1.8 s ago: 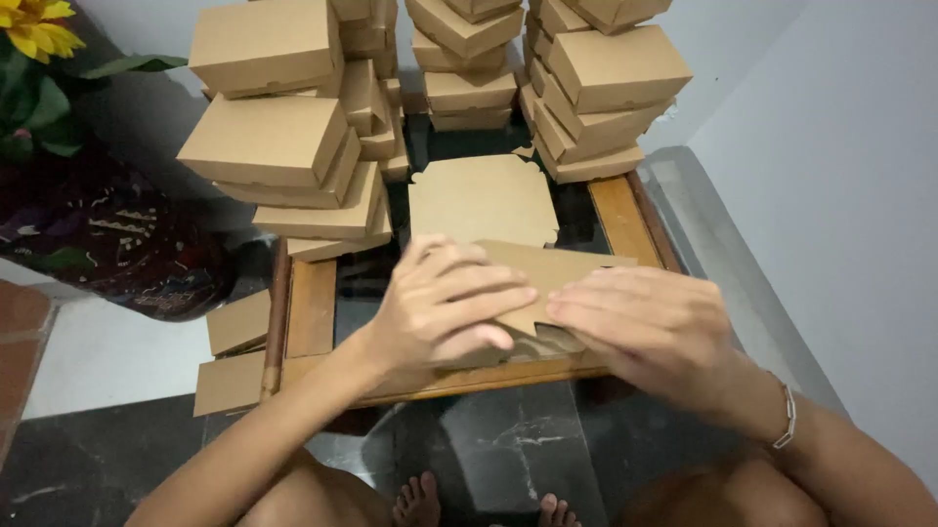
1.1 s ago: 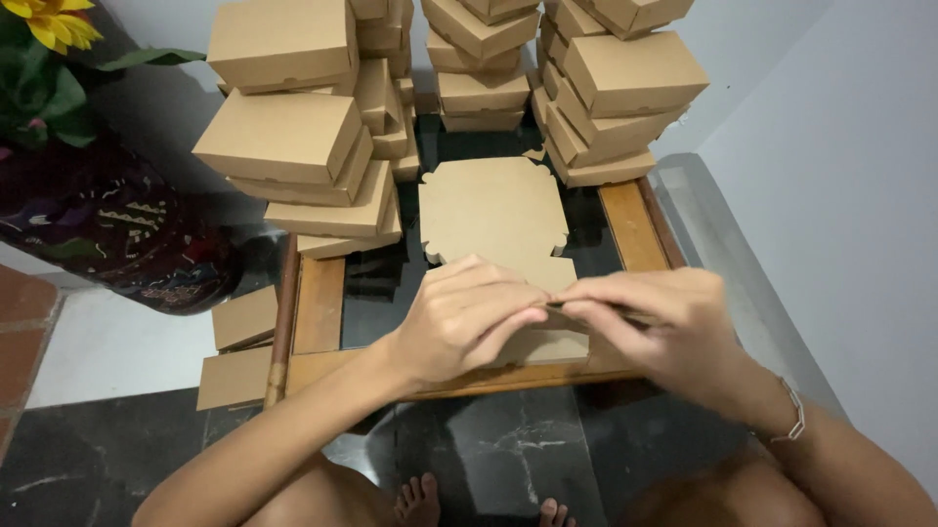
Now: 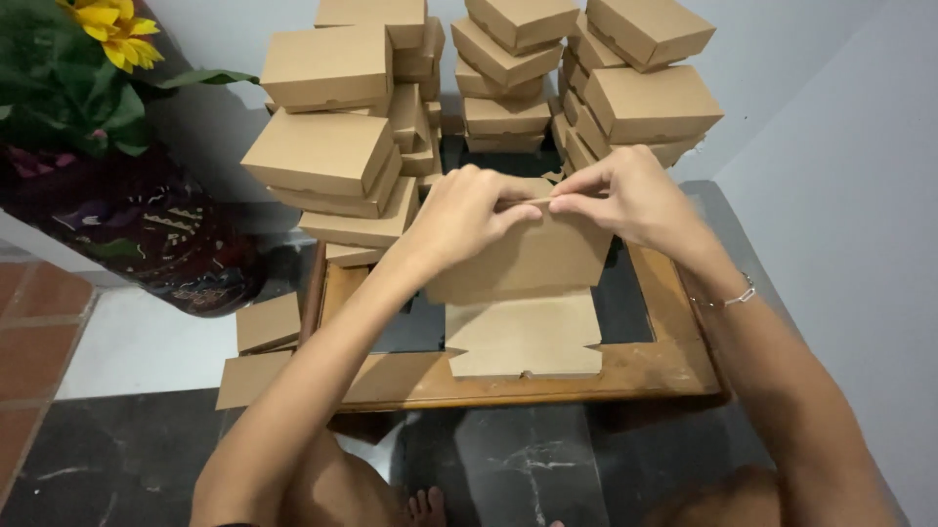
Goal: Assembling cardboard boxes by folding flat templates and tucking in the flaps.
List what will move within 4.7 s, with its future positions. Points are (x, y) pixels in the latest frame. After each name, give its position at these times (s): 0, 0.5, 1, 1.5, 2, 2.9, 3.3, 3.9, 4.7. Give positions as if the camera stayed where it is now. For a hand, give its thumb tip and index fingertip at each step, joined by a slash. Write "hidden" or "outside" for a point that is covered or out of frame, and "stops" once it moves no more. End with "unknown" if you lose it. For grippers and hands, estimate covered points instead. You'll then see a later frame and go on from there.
flat brown cardboard box template: (520, 252) (521, 257) (521, 241) (513, 240) (515, 246) (509, 245) (508, 246) (504, 243) (496, 245)
left hand: (539, 217)/(540, 209) (521, 219)/(527, 215) (493, 233)/(501, 218) (502, 228)/(506, 227) (496, 239)/(503, 234) (494, 247)/(502, 240) (494, 246)/(502, 242) (491, 245)/(500, 237) (487, 246)/(493, 242)
right hand: (558, 206)/(550, 198) (559, 209)/(551, 205) (552, 221)/(545, 214) (530, 230)/(526, 220) (534, 233)/(531, 225) (519, 249)/(514, 241) (519, 250)/(513, 245) (511, 245)/(503, 242) (508, 245)/(500, 244)

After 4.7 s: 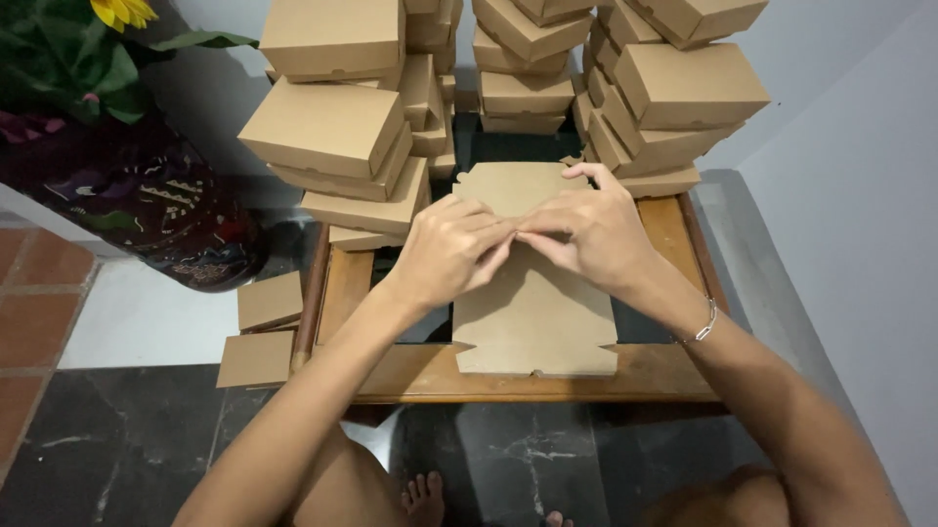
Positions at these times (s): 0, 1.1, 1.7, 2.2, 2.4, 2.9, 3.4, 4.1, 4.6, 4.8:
flat brown cardboard box template: (519, 231) (527, 239) (533, 243) (526, 241) (536, 240) (539, 242) (540, 243) (525, 248) (531, 245) (533, 249)
left hand: (510, 232)/(516, 227) (516, 244)/(516, 245) (518, 238)/(515, 246) (518, 239)/(518, 243) (524, 241)/(514, 249) (530, 240)/(516, 249) (517, 231)/(520, 238) (484, 235)/(501, 230) (494, 234)/(504, 229) (515, 246)/(520, 232)
right hand: (532, 232)/(523, 230) (541, 239)/(535, 237) (556, 237)/(546, 236) (543, 237)/(532, 232) (558, 235)/(548, 234) (554, 241)/(550, 238) (569, 227)/(565, 224) (587, 207)/(584, 203) (572, 228)/(575, 207) (555, 235)/(551, 225)

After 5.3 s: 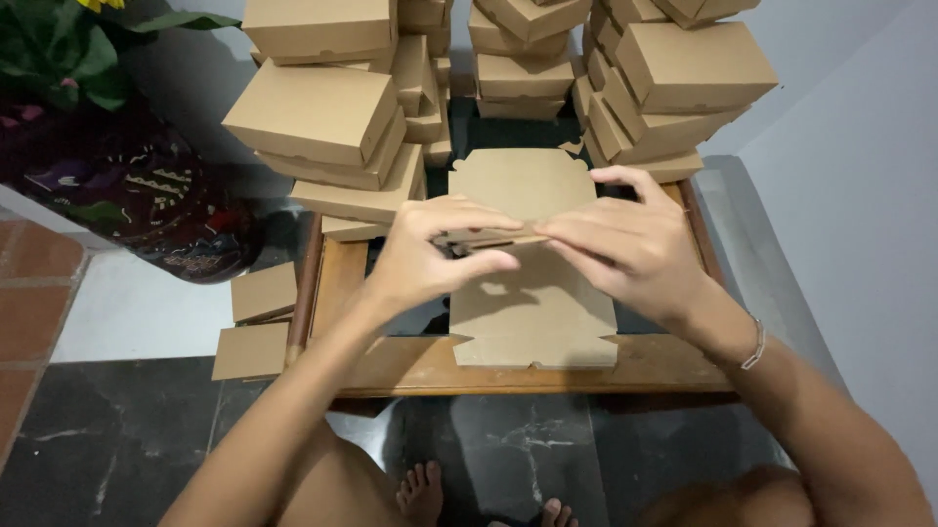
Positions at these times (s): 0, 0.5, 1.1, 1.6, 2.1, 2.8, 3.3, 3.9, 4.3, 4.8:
flat brown cardboard box template: (528, 234) (537, 264) (544, 273) (540, 265) (534, 239) (533, 272) (530, 290) (526, 293) stops
left hand: (514, 260)/(515, 230) (515, 261)/(532, 236) (519, 251)/(535, 247) (519, 258)/(521, 252) (510, 235)/(503, 222) (508, 236)/(519, 213) (522, 260)/(531, 246) (514, 280)/(529, 262) (517, 271)/(523, 252) (507, 285)/(514, 257)
right hand: (553, 236)/(543, 232) (575, 237)/(574, 240) (528, 294)/(552, 214) (500, 354)/(522, 263) (579, 258)/(579, 231) (562, 273)/(541, 219) (562, 277)/(555, 256) (554, 283)/(551, 267) (547, 281)/(550, 259) (541, 285)/(538, 270)

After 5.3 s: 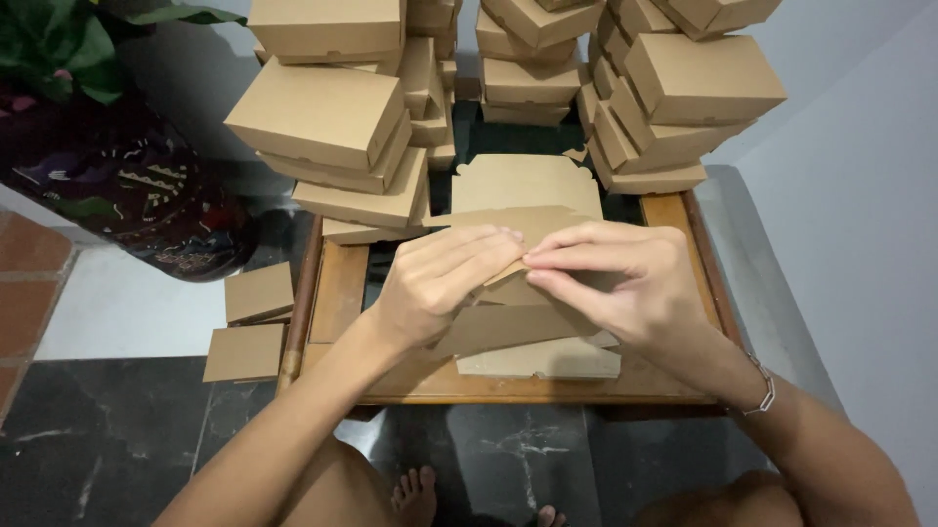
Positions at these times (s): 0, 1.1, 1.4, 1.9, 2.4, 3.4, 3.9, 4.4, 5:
flat brown cardboard box template: (520, 281) (541, 262) (531, 244) (547, 259) (528, 238) (528, 250) (522, 251) (516, 247) (513, 250)
left hand: (505, 271)/(516, 247) (510, 231)/(521, 223) (515, 231)/(523, 227) (507, 213)/(503, 214) (515, 224)/(513, 223) (526, 238)/(524, 249) (515, 237)/(516, 248) (493, 234)/(505, 233) (504, 235)/(510, 239)
right hand: (537, 287)/(528, 264) (556, 229)/(544, 219) (539, 229)/(528, 225) (561, 227)/(546, 221) (542, 227)/(535, 219) (543, 241)/(532, 241) (536, 240)/(521, 237) (538, 233)/(527, 227) (526, 241)/(519, 240)

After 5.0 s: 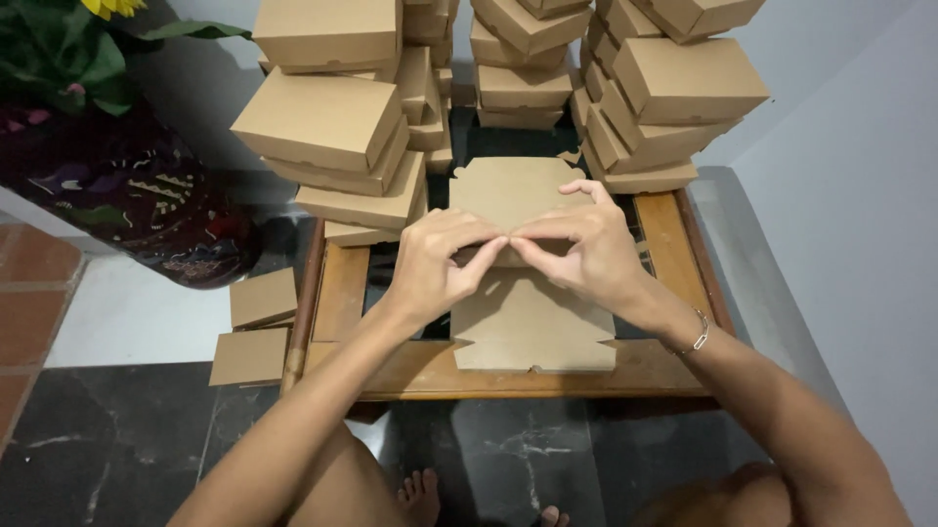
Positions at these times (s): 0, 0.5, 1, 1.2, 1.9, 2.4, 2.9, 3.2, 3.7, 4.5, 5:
flat brown cardboard box template: (509, 252) (526, 243) (531, 244) (531, 244) (523, 239) (530, 246) (534, 248) (536, 246) (542, 240) (523, 236) (522, 236)
left hand: (499, 237)/(506, 241) (512, 232)/(509, 229) (516, 234)/(520, 239) (511, 231)/(515, 235) (495, 218)/(500, 221) (523, 241)/(525, 243) (533, 244)/(528, 242) (532, 243)/(524, 243) (511, 235)/(508, 240) (489, 232)/(496, 232) (496, 237)/(496, 232)
right hand: (522, 243)/(514, 242) (543, 233)/(537, 228) (553, 236)/(547, 233) (557, 234)/(551, 230) (557, 226)/(547, 223) (549, 242)/(537, 243) (555, 241)/(548, 245) (558, 242)/(559, 243) (578, 232)/(577, 233) (563, 232)/(557, 229) (552, 232)/(546, 232)

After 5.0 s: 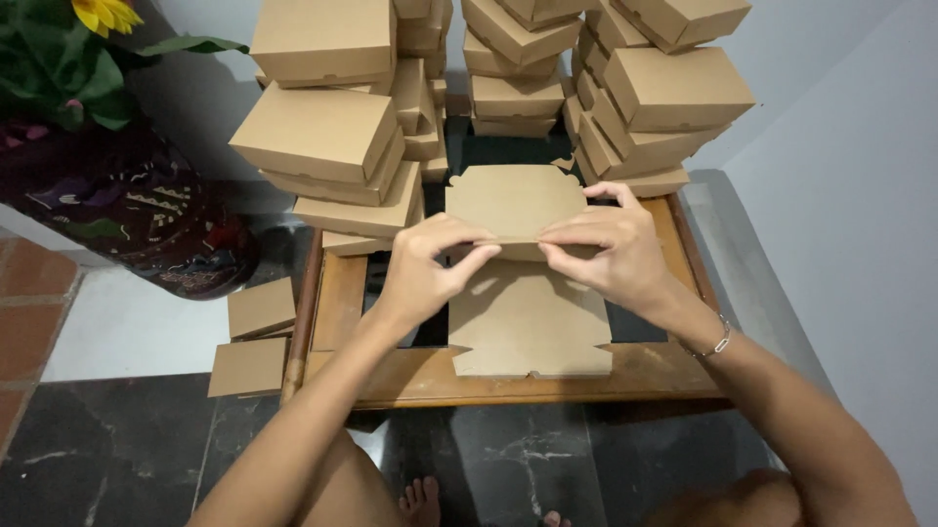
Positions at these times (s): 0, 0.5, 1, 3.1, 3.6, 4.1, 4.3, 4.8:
flat brown cardboard box template: (517, 249) (513, 242) (509, 251) (535, 250) (523, 266) (529, 285) (533, 304) (535, 295)
left hand: (492, 250)/(492, 245) (485, 241)/(490, 237) (497, 243)/(508, 240) (450, 216)/(459, 206) (439, 213)/(448, 197) (434, 267)/(480, 236) (466, 333)/(484, 240) (472, 362)/(512, 276)
right hand: (547, 244)/(541, 244) (546, 233)/(537, 235) (520, 242)/(514, 245) (812, 404)/(799, 409) unknown

